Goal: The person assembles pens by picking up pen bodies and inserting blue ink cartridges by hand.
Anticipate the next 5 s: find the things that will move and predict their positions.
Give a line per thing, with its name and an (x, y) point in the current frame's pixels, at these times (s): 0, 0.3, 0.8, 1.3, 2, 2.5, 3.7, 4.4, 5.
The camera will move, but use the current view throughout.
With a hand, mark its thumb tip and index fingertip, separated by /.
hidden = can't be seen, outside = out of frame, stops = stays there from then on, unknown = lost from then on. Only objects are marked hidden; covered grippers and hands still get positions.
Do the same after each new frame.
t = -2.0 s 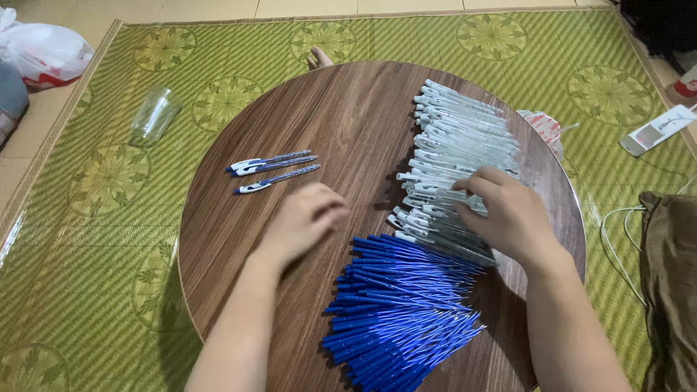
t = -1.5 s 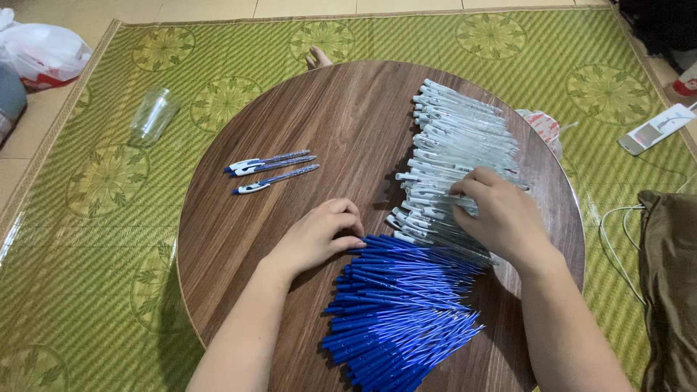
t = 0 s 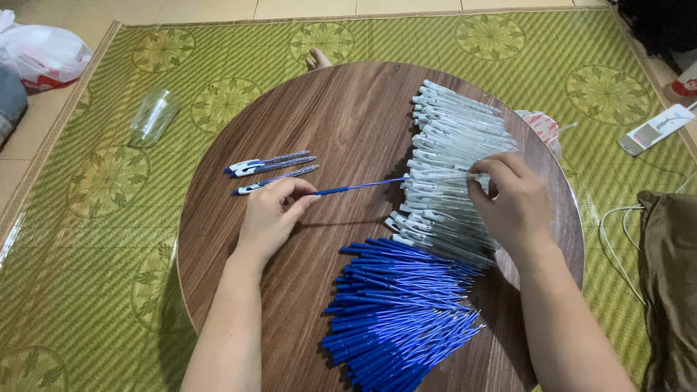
blue ink cartridge: (357, 186) (373, 194) (390, 201) (400, 211) hidden hidden hidden hidden hidden
clear pen body with white clip: (449, 176) (436, 186) (418, 196) (403, 211) (273, 166) (277, 171) stops
blue ink cartridge: hidden hidden hidden hidden hidden hidden (396, 218) (376, 192) (375, 192)
clear pen body with white clip: hidden hidden hidden hidden hidden hidden (473, 203) (475, 189) (472, 187)
left hand: (318, 196)/(316, 192) (330, 202)/(329, 199) (348, 206)/(348, 206) (365, 221)/(356, 221) (225, 171)/(224, 176) (320, 201)/(323, 198) (359, 221)/(357, 212) (334, 199)/(327, 192) (333, 200)/(329, 194)
right hand: (474, 181)/(473, 172) (456, 187)/(452, 181) (440, 195)/(433, 193) (428, 205)/(415, 204) (443, 189)/(442, 169) (447, 226)/(448, 210) (454, 202)/(453, 184) (456, 187)/(453, 177) (454, 190)/(450, 181)

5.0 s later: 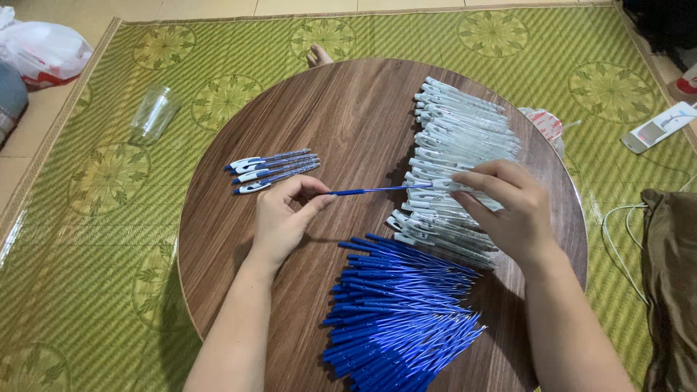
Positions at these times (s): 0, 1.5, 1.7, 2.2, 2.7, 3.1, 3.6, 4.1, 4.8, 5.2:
clear pen body with white clip: (475, 185) (277, 162) stops
blue ink cartridge: hidden hidden hidden hidden (417, 251) (380, 192) (365, 184) (374, 191) (408, 201) (412, 206)
clear pen body with white clip: hidden hidden hidden hidden (459, 196) (471, 176) (451, 178) (448, 190) (421, 200) (416, 205)
left hand: (334, 198)/(330, 191) (236, 173)/(234, 166) (279, 180)/(281, 174) (380, 246)/(381, 235) (373, 243)/(371, 238) (332, 201)/(330, 197) (318, 192)/(316, 189) (326, 196)/(324, 194) (367, 201)/(364, 195) (375, 209)/(371, 203)
right hand: (456, 188)/(452, 179) (443, 197)/(439, 178) (449, 208)/(449, 196) (456, 211)/(455, 195) (459, 212)/(455, 200) (476, 187)/(469, 173) (476, 184)/(470, 174) (457, 194)/(450, 184) (428, 203)/(422, 198) (429, 204)/(420, 204)

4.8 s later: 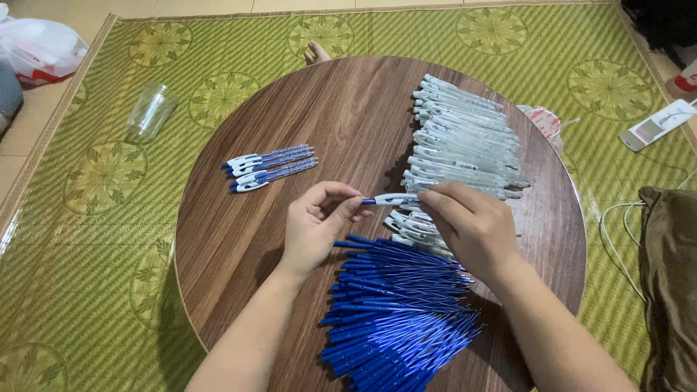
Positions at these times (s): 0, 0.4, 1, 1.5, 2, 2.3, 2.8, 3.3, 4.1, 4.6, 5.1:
clear pen body with white clip: (418, 199) (413, 204) (267, 154) stops
blue ink cartridge: hidden hidden hidden hidden hidden (406, 250) (374, 198) (379, 202) (408, 207) stops
clear pen body with white clip: hidden hidden hidden hidden (459, 192) (463, 188) (469, 179) (446, 194) (418, 207) (416, 212) (413, 211)
left hand: (364, 200)/(361, 194) (373, 208)/(369, 202) (220, 164)/(219, 164) (247, 173)/(245, 167) (362, 240)/(359, 236) (359, 245)/(354, 240) (326, 207)/(321, 204) (331, 207)/(327, 206) (365, 208)/(366, 201) stops
right hand: (425, 202)/(420, 197) (426, 203)/(418, 203) (445, 187)/(435, 168) (447, 206)/(446, 191) (457, 203)/(458, 190) (457, 195)/(457, 183) (476, 179)/(476, 174) (449, 195)/(450, 191) (426, 206)/(419, 206) (430, 206)/(420, 214) (423, 208)/(416, 209)

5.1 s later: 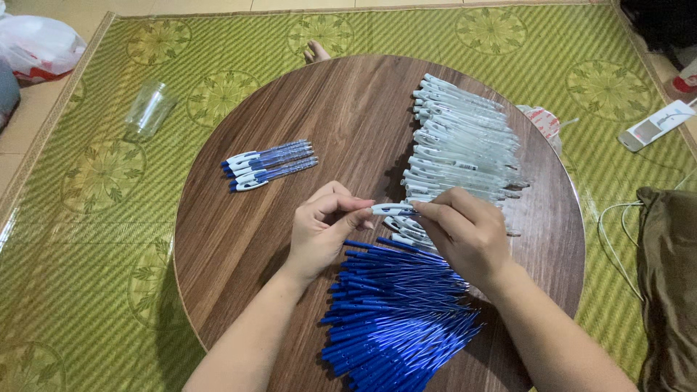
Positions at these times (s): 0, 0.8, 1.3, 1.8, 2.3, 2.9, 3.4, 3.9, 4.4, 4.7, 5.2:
clear pen body with white clip: (414, 209) (272, 159) stops
blue ink cartridge: (381, 248) (381, 248) (381, 248) (382, 250) (372, 220) (354, 192) (394, 208) (395, 206) (398, 213) (397, 212) hidden
clear pen body with white clip: hidden hidden hidden (466, 176) (478, 169) (439, 182) (397, 208) (398, 206) (400, 213) (398, 213) (315, 157)
left hand: (370, 208)/(370, 200) (223, 167)/(221, 166) (261, 169)/(262, 166) (348, 246)/(347, 240) (333, 222)/(329, 221) (308, 202)/(305, 201) (359, 214)/(350, 208) (356, 210)/(349, 204) (365, 217)/(357, 213) (357, 210)/(350, 211) (256, 155)/(261, 169)
right hand: (424, 206)/(417, 207) (447, 184)/(448, 158) (460, 191)/(455, 172) (469, 187)/(463, 173) (485, 173)/(482, 160) (458, 186)/(452, 173) (418, 209)/(413, 206) (419, 207)/(410, 203) (417, 211)/(408, 208) (415, 212)/(408, 211) (425, 204)/(418, 186)

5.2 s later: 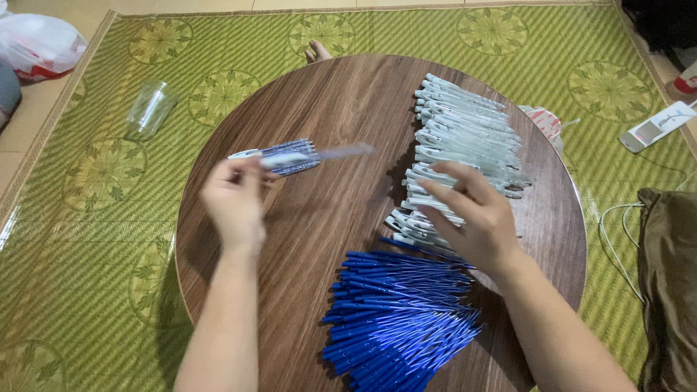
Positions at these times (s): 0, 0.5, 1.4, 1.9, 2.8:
clear pen body with white clip: (316, 156) (267, 146) stops
blue ink cartridge: (426, 252) (426, 252) (425, 251) (411, 236) (369, 191)
clear pen body with white clip: hidden hidden (461, 172) (479, 169) (465, 179)
left hand: (257, 154)/(262, 167) (222, 156)/(220, 162) (381, 234)/(382, 226) (364, 227)/(360, 224) (318, 196)/(317, 196)
right hand: (426, 203)/(419, 184) (433, 195)/(425, 186) (468, 192)/(462, 172) (484, 179)/(484, 168) (479, 185)/(479, 174)

